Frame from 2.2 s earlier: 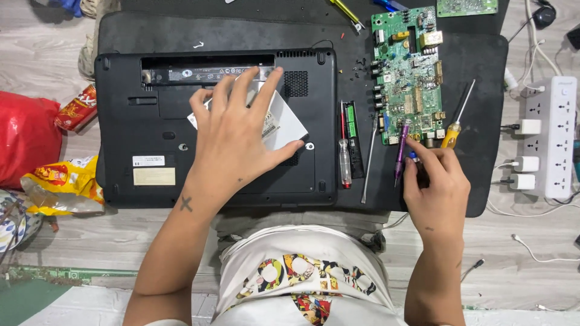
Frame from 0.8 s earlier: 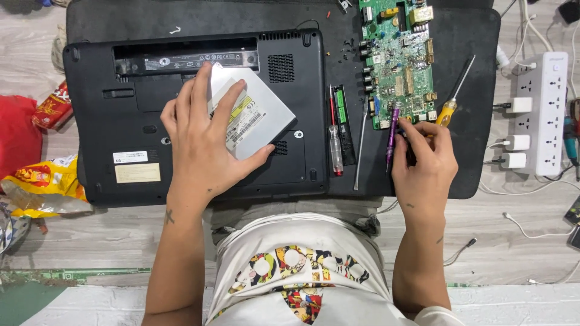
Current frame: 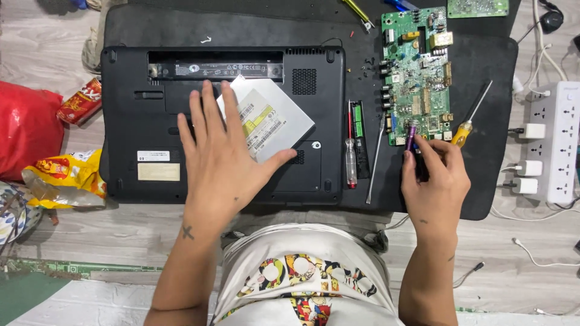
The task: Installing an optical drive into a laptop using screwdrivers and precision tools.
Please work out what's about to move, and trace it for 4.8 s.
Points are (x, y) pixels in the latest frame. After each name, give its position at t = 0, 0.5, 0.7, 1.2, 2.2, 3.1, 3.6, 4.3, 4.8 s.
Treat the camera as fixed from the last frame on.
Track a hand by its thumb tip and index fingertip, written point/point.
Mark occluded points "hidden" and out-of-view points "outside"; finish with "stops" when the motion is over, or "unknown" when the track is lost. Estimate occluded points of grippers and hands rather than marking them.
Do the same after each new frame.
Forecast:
silver optical drive: (259, 123) (273, 121) (291, 134) (330, 169) (328, 154) (306, 154) (304, 152) (246, 134) (245, 137)
black precision screwdriver with blue cap: (420, 168) (426, 166) (414, 143) stops
left hand: (294, 152)/(225, 85) (276, 165)/(258, 105) (289, 170)/(283, 126) (318, 201)/(345, 182) (315, 201)/(335, 155) (297, 221)/(270, 99) (289, 218)/(278, 113) (234, 82)/(240, 99) (267, 97)/(265, 91)
right hand: (412, 155)/(419, 136) (418, 152)/(424, 131) (411, 149)/(418, 126) (353, 177)/(346, 157) (358, 156)/(350, 141) (339, 157)/(321, 115) (331, 166)/(315, 118) (341, 17)/outside unknown

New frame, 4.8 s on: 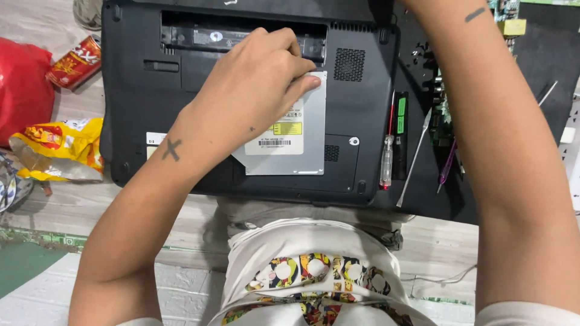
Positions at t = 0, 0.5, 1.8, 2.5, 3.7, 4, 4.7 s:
silver optical drive: (277, 123) (281, 130) (279, 137) (271, 137) (285, 127) stops
left hand: (312, 78)/(308, 71) (295, 194)/(334, 97) (283, 182)/(329, 123) (285, 182)/(352, 108) (332, 178)/(331, 180) (330, 174)/(331, 177) (331, 178)/(338, 175)

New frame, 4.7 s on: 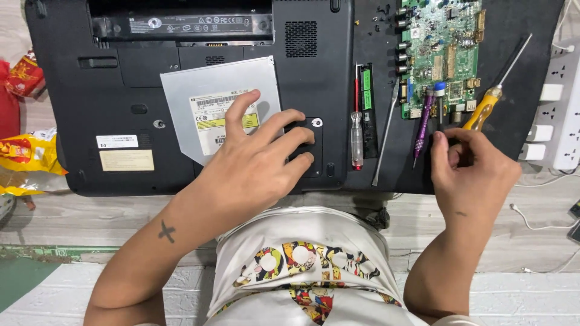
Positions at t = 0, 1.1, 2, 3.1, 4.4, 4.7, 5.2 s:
black precision screwdriver with blue cap: (440, 109) (394, 213) (392, 229) (410, 237) (358, 232) (358, 241) (438, 245)
left hand: (295, 165)/(302, 161) (312, 198)/(304, 196) (308, 205)/(300, 200) (297, 200)/(294, 192) (305, 200)/(309, 198) (301, 200)/(307, 200) (307, 186)/(308, 181)
right hand: (444, 136)/(450, 136) (348, 204)/(360, 201) (339, 209)/(351, 207) (338, 216)/(349, 216) (310, 201)/(313, 199) (314, 198)/(317, 199) (404, 218)/(404, 218)

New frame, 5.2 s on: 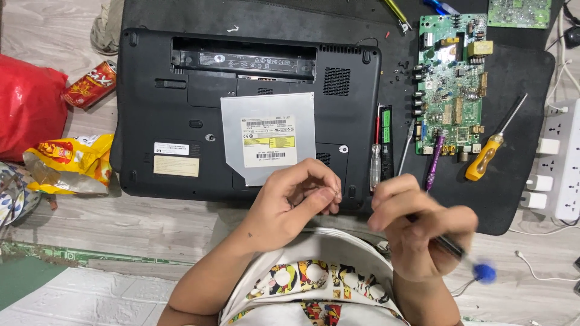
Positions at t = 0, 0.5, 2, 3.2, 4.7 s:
black precision screwdriver with blue cap: (446, 245) (419, 234) (396, 217) (380, 188) (341, 187)
left hand: (330, 198)/(331, 194) (335, 200)/(339, 197) (325, 193)/(327, 189) (300, 184)/(303, 175) (297, 188)/(317, 101)
right hand: (416, 230)/(415, 230) (390, 238)/(410, 220) (357, 217)/(393, 206) (362, 183)/(355, 179) (330, 194)/(326, 179)

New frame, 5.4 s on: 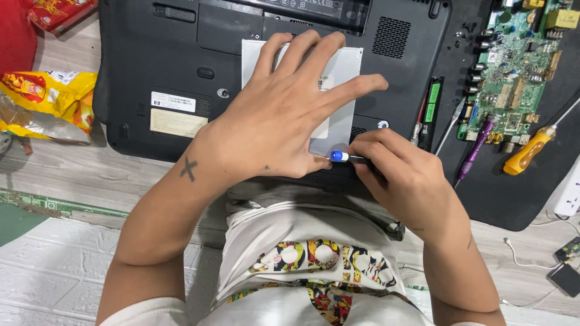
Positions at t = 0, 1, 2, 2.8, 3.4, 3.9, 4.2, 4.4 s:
black precision screwdriver with blue cap: (357, 159) (358, 167) (371, 166) (466, 157) (415, 137) (381, 148) stops
left hand: (318, 155)/(378, 80) (326, 156)/(374, 77) (319, 157)/(373, 76) (321, 159)/(368, 86) (325, 160)/(361, 88) (327, 158)/(355, 92) stops
right hand: (362, 166)/(353, 148) (364, 167)/(350, 155) (365, 169)/(354, 156) (469, 168)/(477, 147) (400, 145)/(414, 131) (362, 152)/(377, 141) stops

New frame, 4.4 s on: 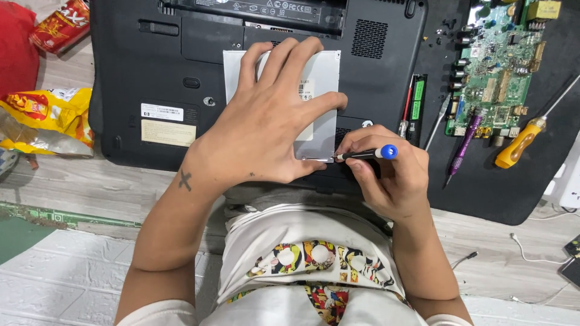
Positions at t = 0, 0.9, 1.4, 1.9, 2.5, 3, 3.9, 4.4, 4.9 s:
black precision screwdriver with blue cap: (363, 155) (379, 162) (375, 161) (374, 159) (374, 158) (374, 157) (378, 155) (376, 157) (373, 158)
left hand: (314, 164)/(336, 101) (312, 164)/(335, 104) (314, 162)/(335, 106) (315, 163)/(336, 106) (319, 164)/(336, 101) (319, 154)/(332, 106) (317, 152)/(341, 103) (315, 153)/(340, 103) (321, 150)/(340, 105)
right hand: (347, 157)/(360, 147) (363, 158)/(379, 153) (356, 159)/(372, 151) stops

